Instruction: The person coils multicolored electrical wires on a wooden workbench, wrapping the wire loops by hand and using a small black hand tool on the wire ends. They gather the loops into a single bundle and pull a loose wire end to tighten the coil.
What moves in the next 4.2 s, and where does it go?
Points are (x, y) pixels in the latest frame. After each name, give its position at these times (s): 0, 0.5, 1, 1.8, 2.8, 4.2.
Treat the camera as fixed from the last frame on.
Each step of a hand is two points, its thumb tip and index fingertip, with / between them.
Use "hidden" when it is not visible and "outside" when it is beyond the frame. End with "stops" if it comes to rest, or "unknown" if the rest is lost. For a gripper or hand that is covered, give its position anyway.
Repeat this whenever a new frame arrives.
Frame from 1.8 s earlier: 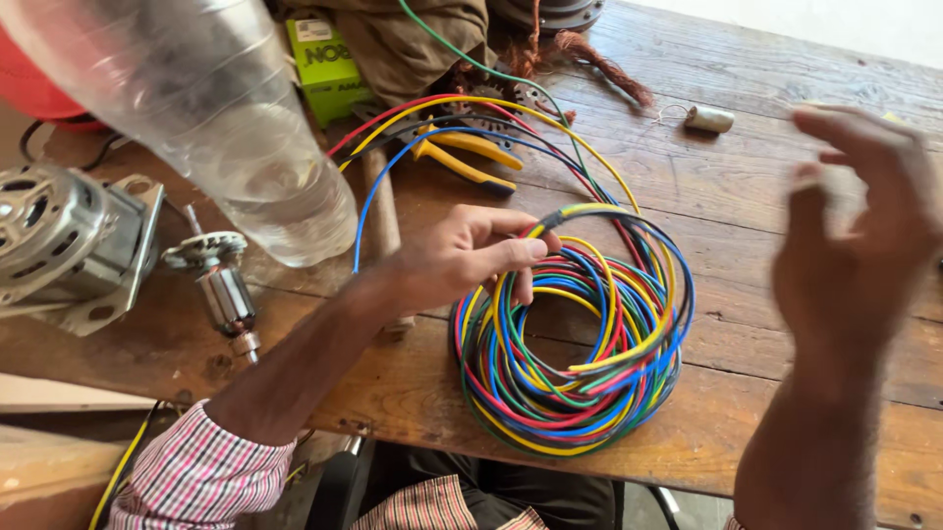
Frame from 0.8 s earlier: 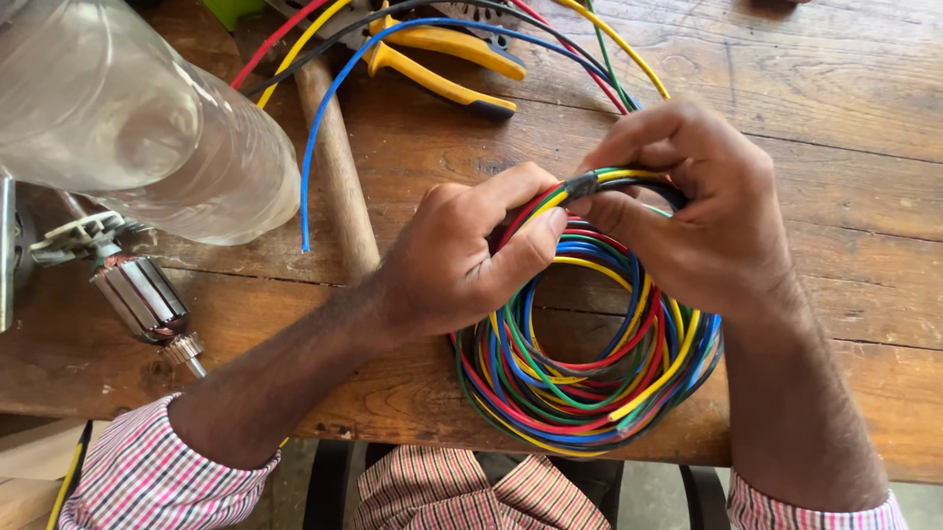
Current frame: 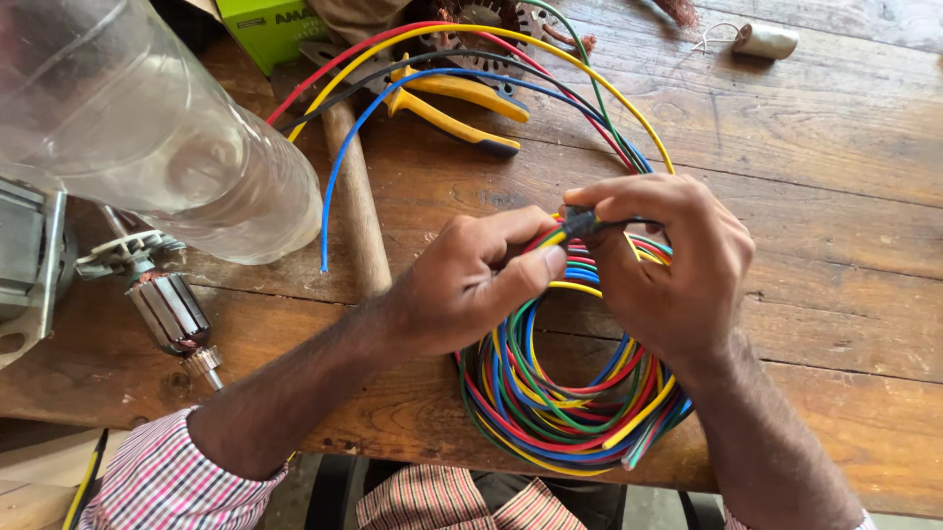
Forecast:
piece of black electrical tape: (579, 221) (575, 229) (552, 247) (511, 220) (571, 202) (528, 230)
left hand: (556, 262)/(555, 268) (546, 226)/(570, 259) (533, 222)/(549, 241) (509, 240)/(497, 228) (558, 290)/(535, 201) (533, 260)/(527, 193)
right hand: (592, 211)/(615, 202) (607, 235)/(611, 197) (587, 246)/(592, 210) (534, 240)/(546, 212) (591, 183)/(608, 171) (552, 218)/(565, 210)

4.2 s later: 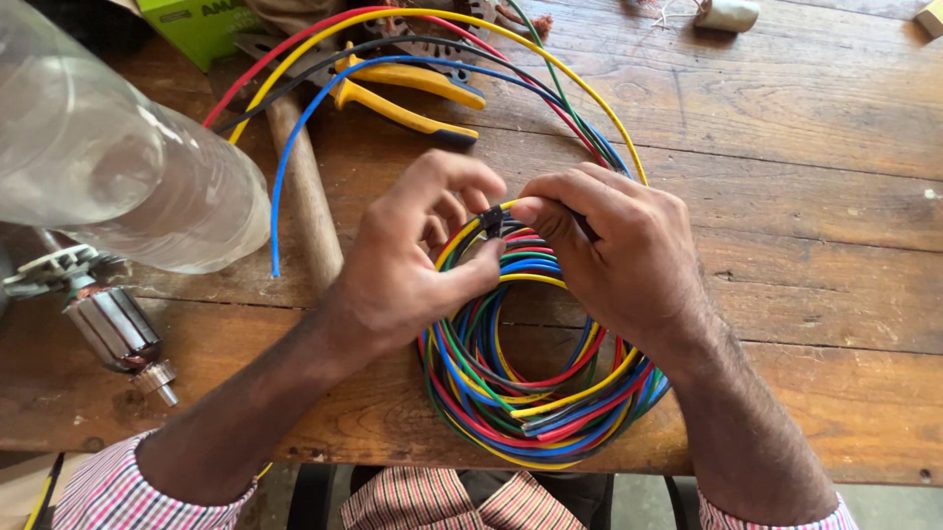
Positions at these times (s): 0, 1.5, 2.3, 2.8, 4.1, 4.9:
coil of multicolored electrical wires: (542, 336) (543, 343) (550, 339) (550, 337) (554, 315) (538, 330)
piece of black electrical tape: (492, 221) (489, 224) (496, 218) (511, 223) hidden (495, 205)
left hand: (500, 252)/(489, 183) (469, 215)/(485, 193) (466, 195)/(481, 172) (420, 182)/(476, 140) (592, 419)/(599, 386) (488, 222)/(491, 179)
right hand: (514, 208)/(529, 198) (501, 238)/(519, 216) (515, 251)/(523, 220) (538, 234)/(543, 206) (591, 115)/(606, 115) (509, 205)/(515, 150)

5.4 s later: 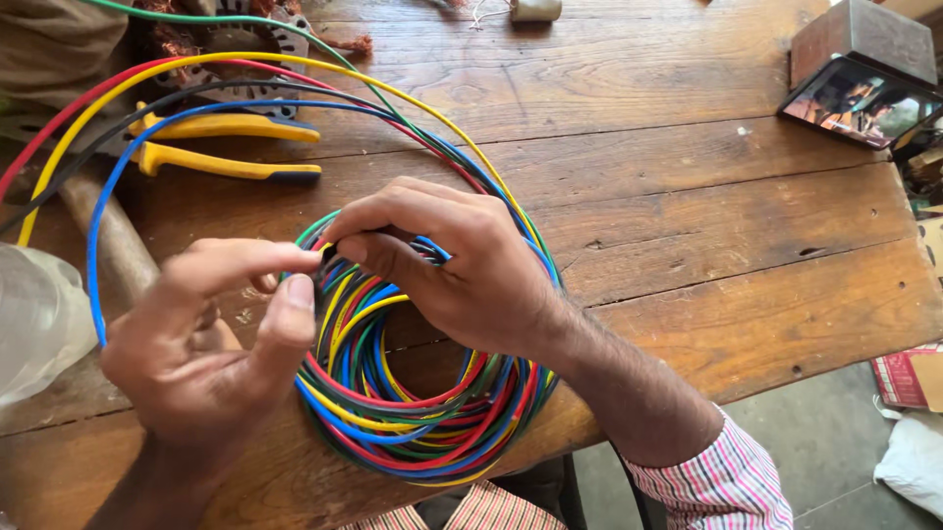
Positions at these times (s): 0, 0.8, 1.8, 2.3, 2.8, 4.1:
piece of black electrical tape: (327, 253) hidden (319, 232) (323, 255) hidden hidden
left hand: (302, 275)/(272, 238) (309, 273)/(274, 245) (319, 273)/(299, 219) (312, 277)/(299, 244) (315, 285)/(294, 234) (337, 273)/(307, 217)
right hand: (350, 253)/(334, 230) (331, 271)/(312, 232) (333, 262)/(330, 248) (345, 259)/(341, 237) (339, 282)/(317, 246) (371, 250)/(376, 228)

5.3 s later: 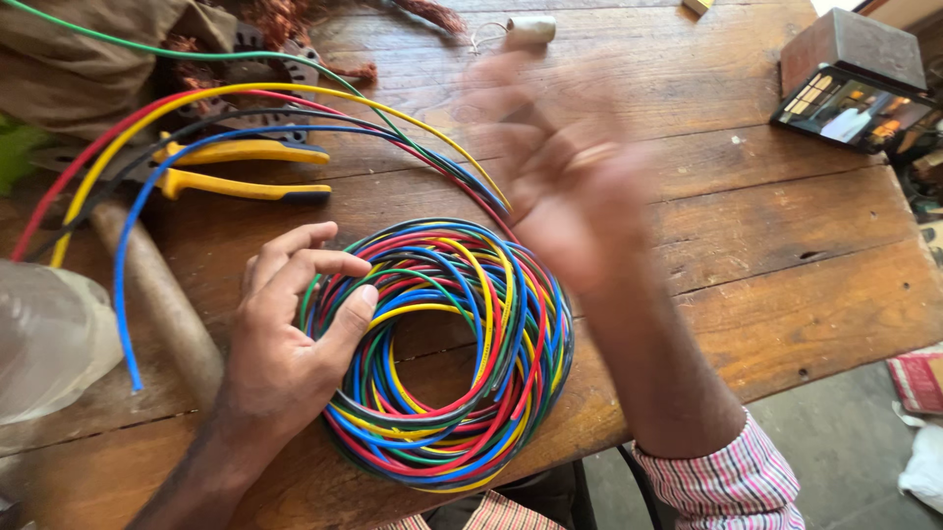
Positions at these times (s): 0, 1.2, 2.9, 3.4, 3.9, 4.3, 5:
coil of multicolored electrical wires: (436, 353) (460, 346) (459, 341) (452, 344) (441, 315) (447, 341) (442, 345)
left hand: (366, 296)/(357, 267) (381, 285)/(381, 239) (427, 308)/(398, 207) (483, 350)/(458, 338) (471, 320)/(461, 326) (523, 390)/(468, 384) (525, 405)/(467, 322)
right hand: (586, 77)/(542, 76) (489, 215)/(477, 214) unknown

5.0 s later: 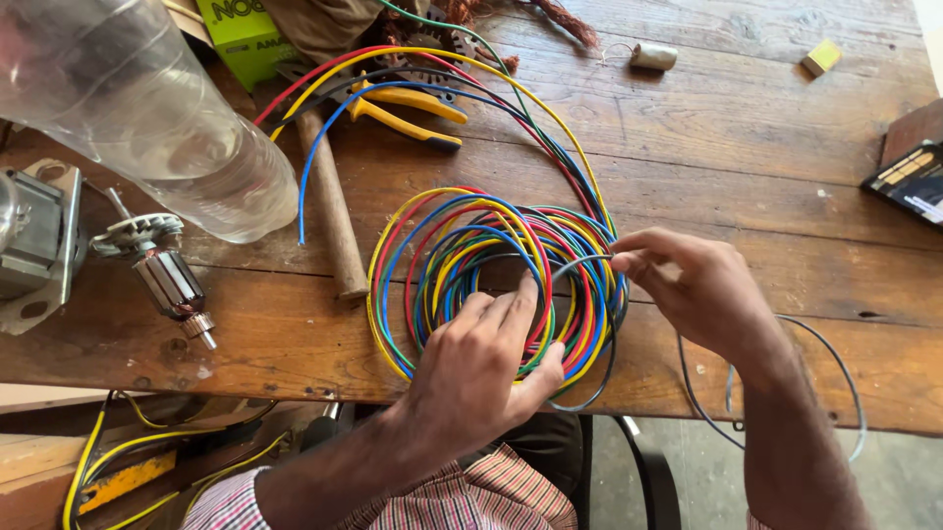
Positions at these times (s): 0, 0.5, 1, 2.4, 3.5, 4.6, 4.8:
coil of multicolored electrical wires: (501, 294) (515, 303) (516, 311) (562, 296) (561, 305) (553, 269) (548, 270)
left hand: (561, 355)/(529, 278) (634, 360)/(592, 308) (514, 275)/(476, 184) (523, 246)/(533, 196) (513, 359)/(493, 228) (508, 223)/(487, 149) (515, 219)/(501, 144)
right hand: (618, 260)/(618, 242) (560, 217)/(545, 222) (541, 264)/(524, 209) (647, 320)/(656, 296) (716, 113)/(710, 90) (653, 275)/(661, 243) (637, 281)/(641, 264)

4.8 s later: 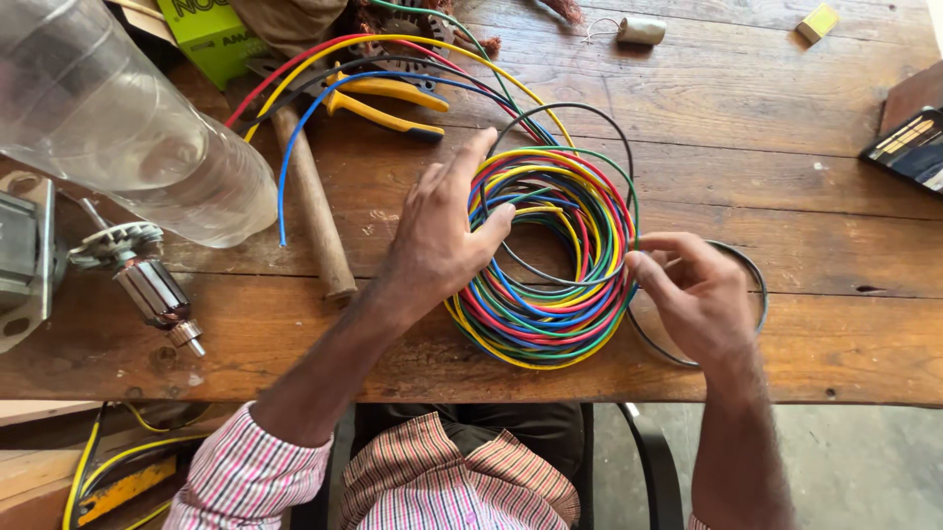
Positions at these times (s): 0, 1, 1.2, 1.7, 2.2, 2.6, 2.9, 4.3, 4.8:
coil of multicolored electrical wires: (541, 258) (548, 255) (545, 253) (549, 247) (545, 251) (538, 255) (516, 255) (458, 244) (465, 248)
left hand: (505, 208)/(487, 131) (468, 211)/(505, 194) (475, 207)/(487, 170) (475, 283)/(492, 266) (446, 307)/(452, 299) (504, 359)/(521, 365) (501, 361)/(525, 365) (484, 339)/(497, 327) (408, 234)/(345, 182)
right hand: (632, 265)/(636, 247) (455, 310)/(494, 213) (493, 300)/(504, 233) (522, 345)/(535, 269) (668, 288)/(693, 264) (617, 287)/(662, 243) (573, 289)/(601, 249) (566, 271)/(567, 239) (521, 235)/(576, 161)

